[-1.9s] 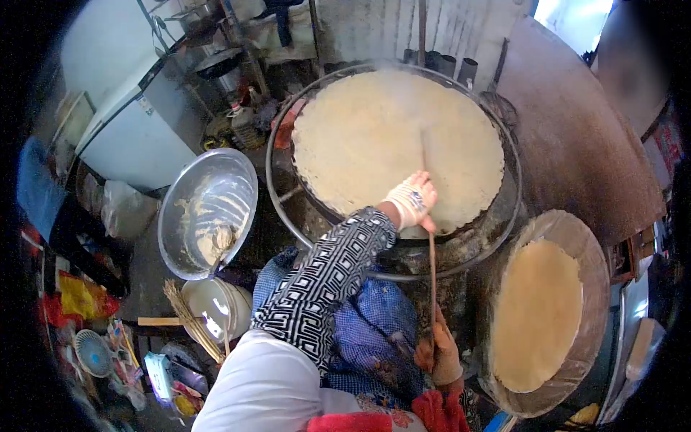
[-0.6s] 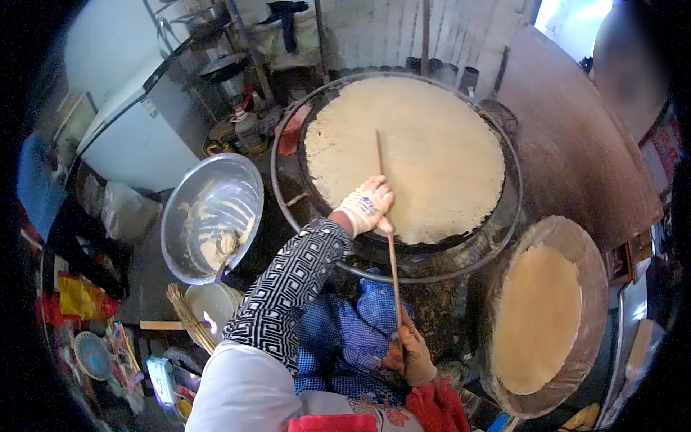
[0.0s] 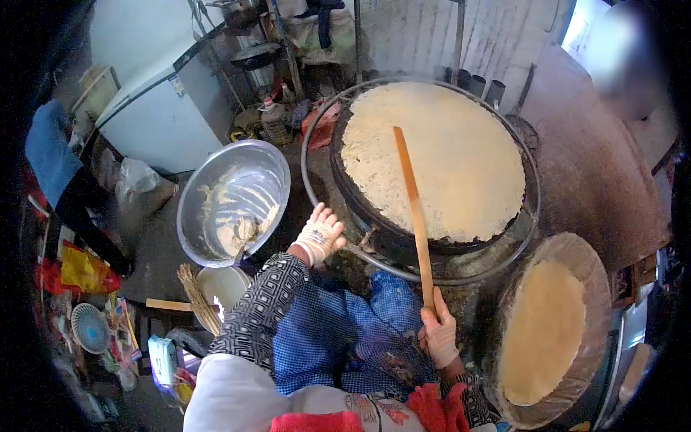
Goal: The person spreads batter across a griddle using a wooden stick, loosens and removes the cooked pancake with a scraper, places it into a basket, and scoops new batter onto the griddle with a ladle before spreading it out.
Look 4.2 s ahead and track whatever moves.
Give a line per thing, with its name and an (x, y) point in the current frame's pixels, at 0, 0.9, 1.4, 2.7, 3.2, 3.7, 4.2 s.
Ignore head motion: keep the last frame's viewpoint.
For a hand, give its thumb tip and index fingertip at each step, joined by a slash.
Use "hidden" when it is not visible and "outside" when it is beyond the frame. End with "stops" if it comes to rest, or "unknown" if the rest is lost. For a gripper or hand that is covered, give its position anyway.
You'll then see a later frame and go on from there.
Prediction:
long flat wooden spreading stick: (418, 221) (512, 292) (471, 234) (468, 237) (354, 242) (475, 290) (365, 249)
left hand: (342, 242)/(339, 226) (496, 320)/(528, 279) (464, 228)/(471, 193) (462, 228)/(470, 196) (348, 247)/(343, 199) (474, 289)/(487, 254) (361, 251)/(352, 209)
right hand: (425, 309)/(435, 287) (458, 395)/(477, 377) (474, 308)/(468, 294) (462, 311)/(460, 298) (382, 329)/(392, 301) (453, 376)/(453, 360) (397, 341)/(404, 318)

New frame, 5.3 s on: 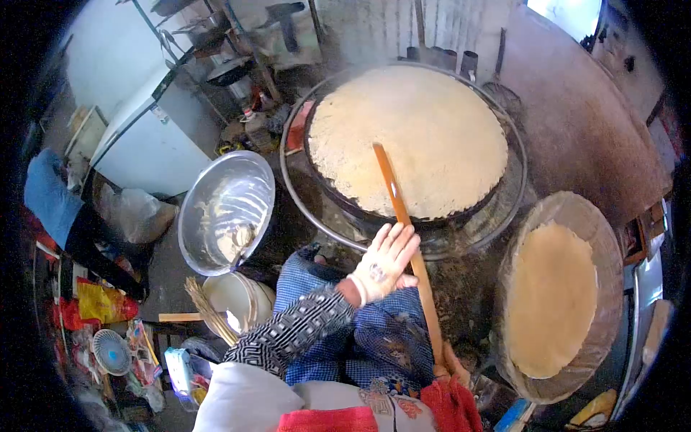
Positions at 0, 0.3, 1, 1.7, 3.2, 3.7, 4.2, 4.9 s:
long flat wooden spreading stick: (416, 257) (384, 259) (451, 248) (365, 241) (241, 343) stops
blue scraper with metal blade: (512, 415) (512, 415) (512, 415) (512, 415) (512, 415) (512, 415) (512, 415) (473, 355)
left hand: (417, 285)/(416, 240) (394, 277)/(387, 229) (457, 243)/(464, 198) (346, 248)/(332, 222) (355, 309)/(347, 289) (353, 316)/(355, 304) (382, 331)/(386, 320) (366, 313)/(371, 304)
right hand: (440, 360)/(444, 341) (422, 352)/(427, 334) (465, 332)/(460, 316) (406, 337)/(414, 315) (301, 409)/(339, 311) (475, 394)/(497, 389) (524, 406)/(520, 412) (456, 345)/(454, 337)

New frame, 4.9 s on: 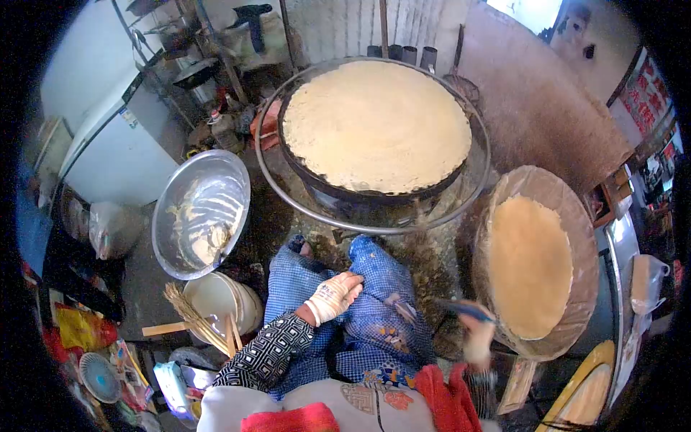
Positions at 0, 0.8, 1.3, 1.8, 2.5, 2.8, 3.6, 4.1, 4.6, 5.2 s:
blue scraper with metal blade: (466, 310) (356, 176) (357, 182) (361, 192) (400, 225) (363, 192) (336, 174) (337, 177) (338, 177) (347, 180)
left hand: (357, 289)/(361, 280) (264, 177)/(270, 163) (399, 269)/(399, 261) (325, 264)/(310, 236) (313, 260)/(299, 236) (314, 258)/(299, 236) (308, 256)/(292, 234) (235, 174)/(223, 155) (273, 190)/(270, 192) (330, 266)/(312, 237)
right hand: (446, 310)/(443, 301) (381, 204)/(376, 192) (379, 200)/(373, 191) (379, 210)/(377, 203) (436, 231)/(421, 227) (389, 222)/(385, 202) (365, 182)/(363, 180) (375, 185)/(371, 182) (371, 186)/(372, 186) (373, 181)/(371, 178)

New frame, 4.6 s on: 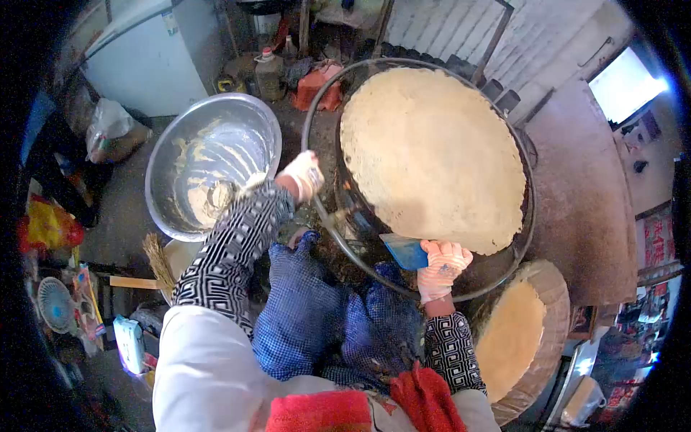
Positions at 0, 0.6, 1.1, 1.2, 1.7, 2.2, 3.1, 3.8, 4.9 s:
blue scraper with metal blade: (410, 252) (410, 246) (415, 236) (414, 236) (398, 224) (398, 213) (415, 214) (425, 212) (465, 344)
large thin pancake: (432, 158) (445, 158) (449, 155) (450, 156) (443, 159) (461, 179) (478, 208) (480, 207) (475, 237)
round rotating griddle with metal ring: (423, 174) (437, 187) (437, 187) (437, 187) (437, 187) (437, 187) (437, 187) (437, 187) (452, 230)
left hand: (307, 186)/(302, 186) (348, 316)/(341, 279) (333, 306)/(326, 270) (334, 306)/(327, 271) (335, 308)/(328, 273) (305, 281)/(291, 252) (398, 381)/(405, 376) (339, 318)/(334, 293) (355, 304)/(354, 297)
right hand: (424, 248)/(425, 249) (429, 244)/(429, 241) (435, 236)/(436, 235) (434, 236)/(435, 235) (417, 236)/(411, 221) (415, 235)/(414, 217) (428, 234)/(431, 218) (438, 234)/(441, 217) (480, 354)/(484, 345)

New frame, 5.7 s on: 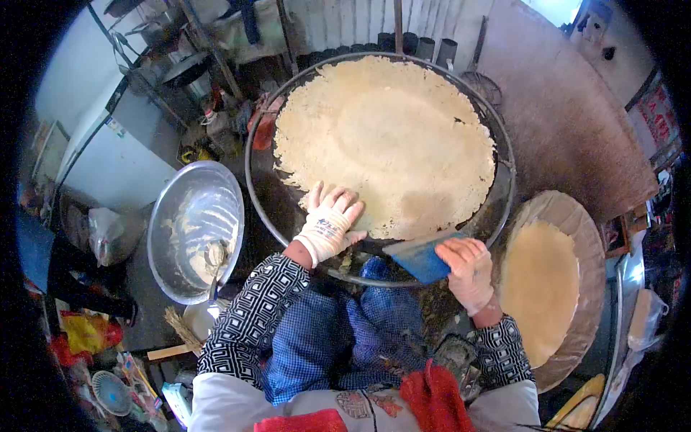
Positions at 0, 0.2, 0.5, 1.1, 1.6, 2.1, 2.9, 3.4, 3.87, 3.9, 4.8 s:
blue scraper with metal blade: (425, 256) (411, 260) (400, 253) (408, 245) (374, 180) (342, 168) hidden hidden (386, 187) (386, 185) (434, 269)
large thin pancake: (384, 147) (383, 147) (383, 145) (380, 134) (375, 117) (373, 115) (428, 149) (409, 154) (402, 137) (400, 135) (408, 160)
round rotating griddle with metal ring: (382, 163) (382, 163) (382, 163) (382, 163) (382, 163) (375, 166) (401, 185) (398, 185) (394, 178) (394, 178) (399, 184)
left hand: (359, 238)/(361, 200) (357, 241)/(355, 202) (352, 257)/(353, 198) (351, 183)/(352, 177) (363, 158)/(366, 145) (305, 276)/(294, 254) (334, 293)/(329, 286) (313, 289)/(310, 276) (288, 294)/(286, 281) (286, 291)/(283, 277) (341, 294)/(333, 294)
right hand: (449, 259)/(441, 246) (431, 266)/(426, 253) (421, 259)/(418, 247) (434, 250)/(426, 235) (387, 184)/(388, 172) (361, 166)/(362, 152) (394, 178)/(397, 163) (443, 218)/(430, 208) (409, 185)/(405, 181) (407, 187)/(407, 181) (455, 273)/(451, 256)

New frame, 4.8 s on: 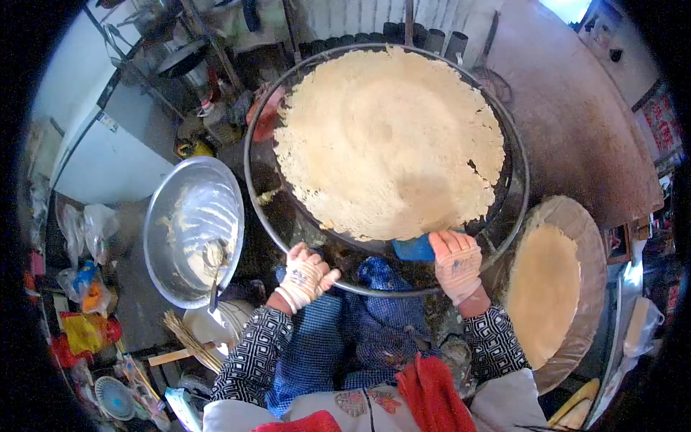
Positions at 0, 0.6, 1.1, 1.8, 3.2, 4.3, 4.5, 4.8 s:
blue scraper with metal blade: (419, 247) (438, 268) (415, 166) (424, 143) (490, 398) outside stops
large thin pancake: (389, 143) (405, 123) (432, 118) (464, 122) (447, 176) (433, 185) (421, 191) (432, 187)
round rotating griddle with metal ring: (387, 164) (396, 175) stops
left hand: (333, 275)/(326, 274) (388, 162)/(391, 160) (428, 126)/(422, 115) (473, 102)/(464, 92) (398, 236)/(398, 195) (427, 263)/(392, 223) (409, 276)/(385, 240) (426, 281)/(412, 245)
right hand: (439, 251)/(435, 234) (453, 272)/(447, 254) (429, 176)/(427, 168) (431, 157)/(430, 157) (463, 398)/(467, 385) (484, 366)/(487, 356) (510, 284)/(503, 276) (517, 226)/(510, 220)

